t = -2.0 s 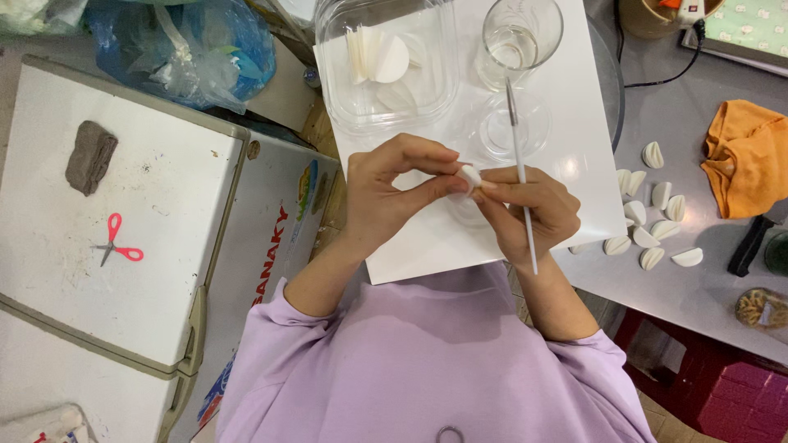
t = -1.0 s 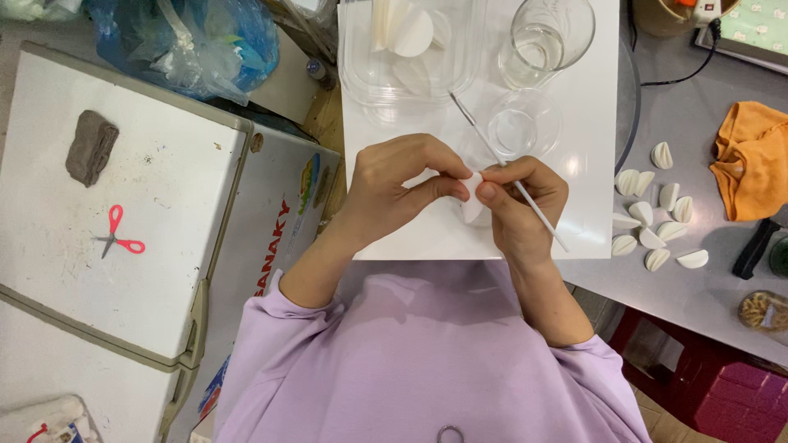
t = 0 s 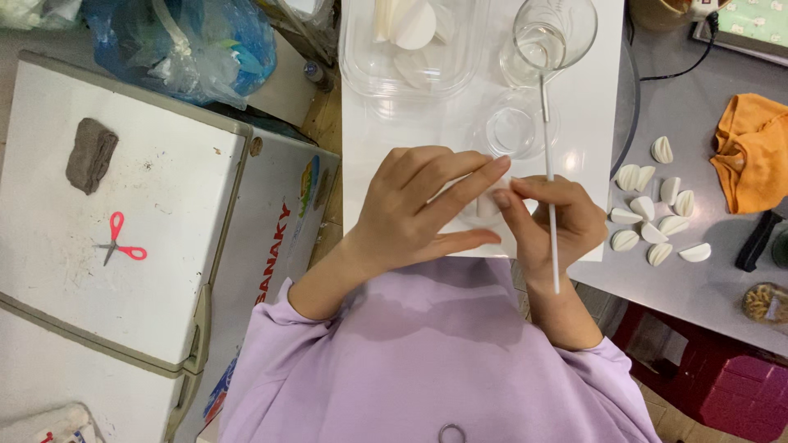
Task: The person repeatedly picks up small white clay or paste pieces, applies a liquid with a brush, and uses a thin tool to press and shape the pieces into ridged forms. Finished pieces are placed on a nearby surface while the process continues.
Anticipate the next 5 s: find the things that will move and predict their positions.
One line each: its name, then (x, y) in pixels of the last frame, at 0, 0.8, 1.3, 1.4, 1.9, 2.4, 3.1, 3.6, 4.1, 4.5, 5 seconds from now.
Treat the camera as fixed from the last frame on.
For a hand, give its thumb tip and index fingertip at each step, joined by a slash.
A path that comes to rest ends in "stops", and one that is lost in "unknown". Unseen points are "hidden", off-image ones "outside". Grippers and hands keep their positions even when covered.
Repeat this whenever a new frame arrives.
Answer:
thin white paintbrush: (550, 182) (547, 197) (543, 194) (542, 195) (534, 192) (532, 192) (532, 195) (660, 197) (656, 142) (716, 161) (731, 162)
white ridged layered piece: (490, 202) (503, 216) (502, 215) (499, 214) (495, 211) (488, 209) (494, 208) (726, 154) (665, 124) (645, 146) (645, 146)
left hand: (493, 220)/(494, 167) (491, 245)/(496, 194) (484, 242)/(496, 191) (490, 246)/(495, 191) (483, 241)/(482, 193) (484, 237)/(489, 193) (484, 252)/(492, 185) (463, 260)/(456, 178) (420, 196)/(403, 156) (405, 61)/(408, 26) (406, 54)/(395, 51)
right hand: (500, 194)/(519, 189) (501, 232)/(534, 212) (504, 228)/(532, 211) (499, 229)/(531, 211) (509, 227)/(529, 212) (497, 226)/(523, 211) (496, 230)/(523, 212) (610, 189)/(631, 181) (630, 130)/(652, 133) (676, 158)/(692, 156) (685, 148)/(696, 154)

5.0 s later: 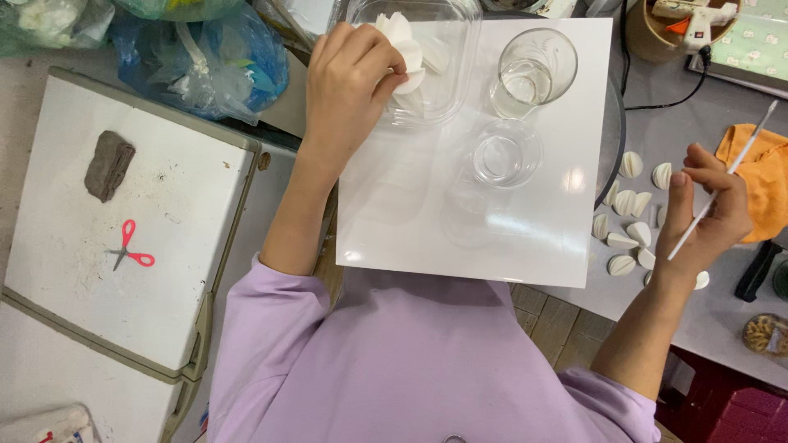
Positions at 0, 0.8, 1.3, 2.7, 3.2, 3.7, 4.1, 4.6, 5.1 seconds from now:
thin white paintbrush: (723, 181) (635, 202) (622, 200) (589, 212) (535, 227) (543, 227) (534, 225) (520, 224) (549, 205)
white folded disc: hidden hidden (403, 66) (466, 196) (480, 229) (473, 225) (474, 228) (476, 259) (503, 216)
left hand: (407, 74)/(396, 72) (408, 73)/(394, 75) (400, 71)/(395, 78) (453, 176)/(452, 165) (471, 223)/(472, 203) (461, 212)/(463, 196) (469, 219)/(474, 196) (452, 250)/(464, 223) (486, 253)/(483, 246)
right hand: (677, 166)/(689, 172) (586, 199)/(595, 204) (574, 196)/(586, 198) (529, 229)/(546, 214) (496, 238)/(499, 227) (522, 227)/(505, 213) (500, 234)/(497, 220) (508, 245)/(499, 238) (508, 227)/(521, 208)

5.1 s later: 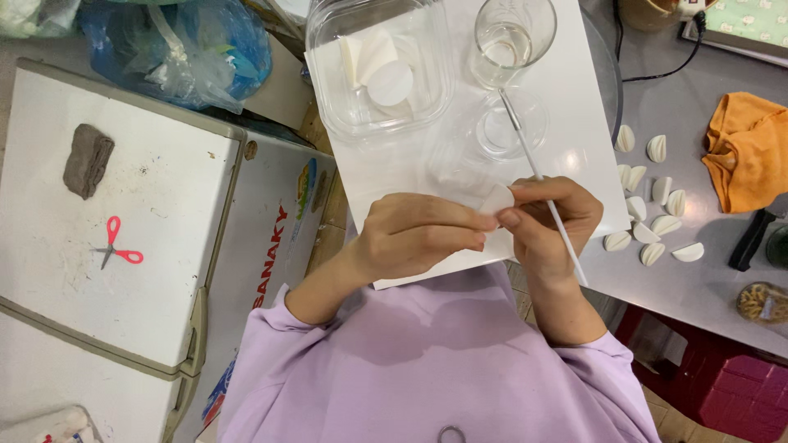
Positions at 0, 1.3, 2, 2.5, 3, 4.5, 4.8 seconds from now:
thin white paintbrush: (543, 187) (564, 4) (577, 255) (572, 253) (639, 118) (589, 169) (516, 211)
white folded disc: (496, 202) (410, 217) (452, 225) (457, 232) (431, 198) (428, 216) (465, 247)
left hand: (481, 241)/(478, 234) (378, 228)/(399, 209) (407, 223)/(434, 219) (415, 229)/(438, 225) (413, 223)/(415, 166) (421, 213)/(440, 187) (450, 266)/(447, 233)
right hand: (502, 213)/(515, 192) (542, 1)/(541, 6) (591, 294)/(558, 244) (576, 277)/(550, 237) (597, 129)/(575, 111) (574, 207)/(541, 177) (478, 248)/(485, 231)

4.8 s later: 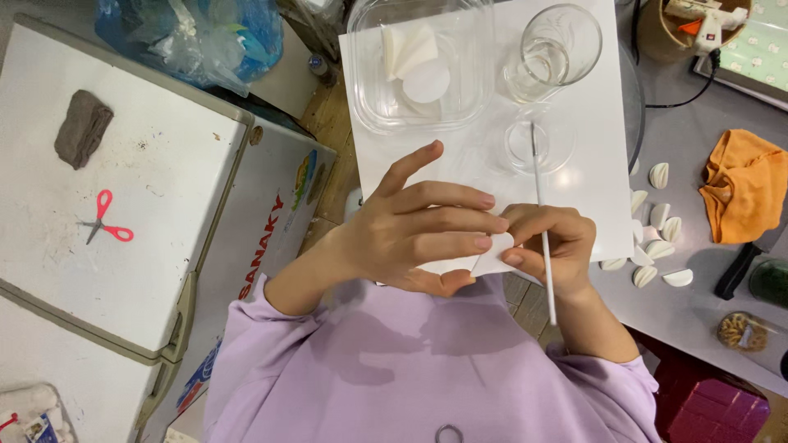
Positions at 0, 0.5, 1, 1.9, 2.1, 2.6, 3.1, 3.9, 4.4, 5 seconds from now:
thin white paintbrush: (543, 224) (570, 218) (586, 215) (545, 220) (533, 223) (546, 196) (542, 187) (541, 180) (534, 195) (544, 207)
white folded disc: (494, 253) (504, 222) (523, 215) (484, 222) (468, 224) (474, 193) (472, 198) (470, 188) (462, 191) (457, 219)
thin white disc: hidden (417, 63) (424, 109) (437, 188) (457, 195) (469, 171) (460, 184) (462, 181) (459, 189) (454, 219)
left hand: (480, 270)/(490, 238) (433, 78)/(419, 60) (376, 119)/(360, 123) (433, 175)/(434, 160) (450, 178)/(444, 170) (452, 183)/(442, 184) (445, 192)/(437, 195) (446, 195)/(439, 197) (449, 189)/(435, 173) (467, 222)/(448, 203)
right hand: (502, 255)/(509, 240) (507, 227)/(534, 228) (519, 221)/(546, 221) (486, 227)/(512, 223) (470, 232)/(496, 225) (482, 198)/(506, 191) (476, 204)/(497, 194) (476, 187)/(492, 181) (468, 199)/(482, 194) (470, 208)/(485, 210)

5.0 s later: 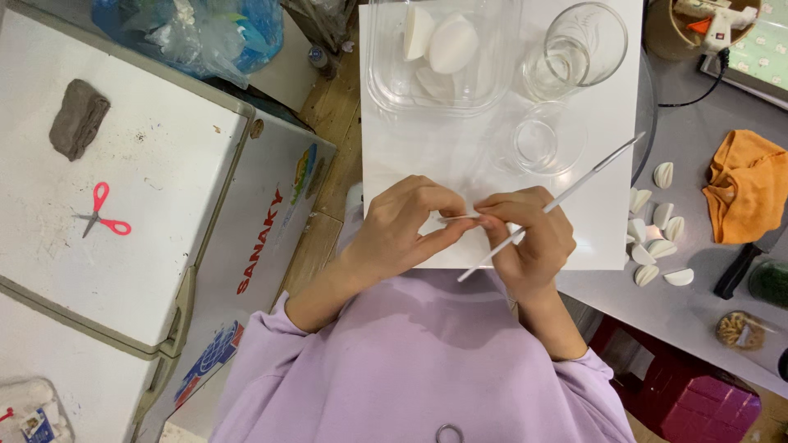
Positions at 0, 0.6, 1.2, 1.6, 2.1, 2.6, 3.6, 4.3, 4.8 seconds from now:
thin white paintbrush: (550, 207) (548, 212) (536, 224) (530, 221) (524, 223) (524, 223) (572, 228) (580, 233) (582, 222)
white folded disc: (462, 218) (478, 219) (475, 220) (470, 218) (469, 217) (469, 217) (528, 213) (516, 231) (506, 220)
thin white disc: (459, 218) (478, 219) (475, 220) (470, 218) (469, 217) (469, 217) (528, 213) hidden hidden
thin white disc: hidden hidden hidden hidden (442, 49) (443, 49) (522, 202) (517, 222) (507, 209)
left hand: (472, 221)/(454, 202) (457, 69)/(457, 34) (427, 51)/(433, 45) (425, 49)/(421, 59) (427, 49)/(423, 58) (431, 50)/(426, 58) (494, 208)/(516, 195) (501, 208)/(523, 194) (502, 208)/(501, 189)
right hand: (475, 207)/(491, 209) (480, 212)/(499, 203) (480, 217)/(492, 216) (474, 217)/(485, 216) (470, 219)/(481, 217) (470, 220)/(480, 218) (522, 229)/(529, 200) (532, 250)/(537, 216) (523, 214)/(538, 202)

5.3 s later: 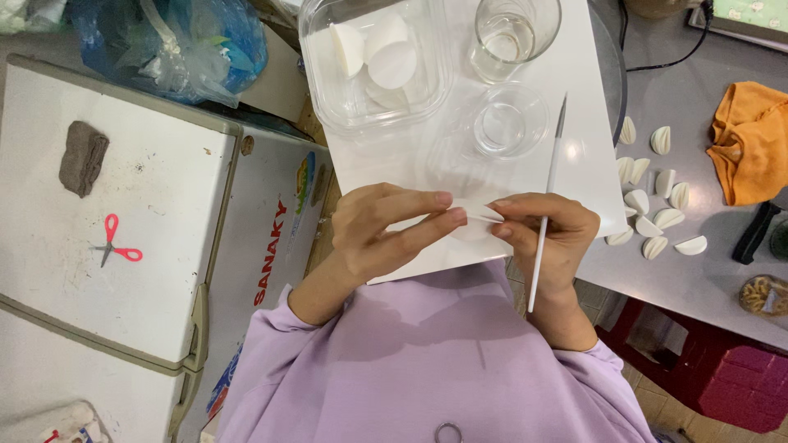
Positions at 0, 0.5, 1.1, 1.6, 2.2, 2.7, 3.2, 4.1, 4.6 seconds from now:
thin white paintbrush: (548, 203) (540, 210) (541, 210) (540, 202) (547, 204) (531, 206) (524, 208) (510, 211) (520, 213)
white folded disc: (480, 220) (469, 231) (460, 229) (456, 224) (458, 226) (457, 226) (454, 234) (462, 254) (475, 271)
thin white disc: (475, 214) (468, 222) (460, 218) (456, 217) (460, 214) (459, 216) (454, 232) (462, 254) (475, 271)
left hand: (456, 215)/(459, 210) (447, 227)/(440, 222) (438, 211)/(419, 207) (430, 222)/(423, 216) (435, 200)/(422, 188) (437, 208)/(437, 193) (445, 221)/(457, 210) (429, 249)/(437, 228) (448, 267)/(453, 262)
right hand: (491, 221)/(503, 206) (496, 242)/(496, 221) (488, 227)/(496, 213) (482, 212)/(488, 196) (480, 237)/(494, 215) (480, 239)/(483, 220) (480, 243)/(481, 224) (499, 240)/(489, 240) (499, 265)/(495, 244)

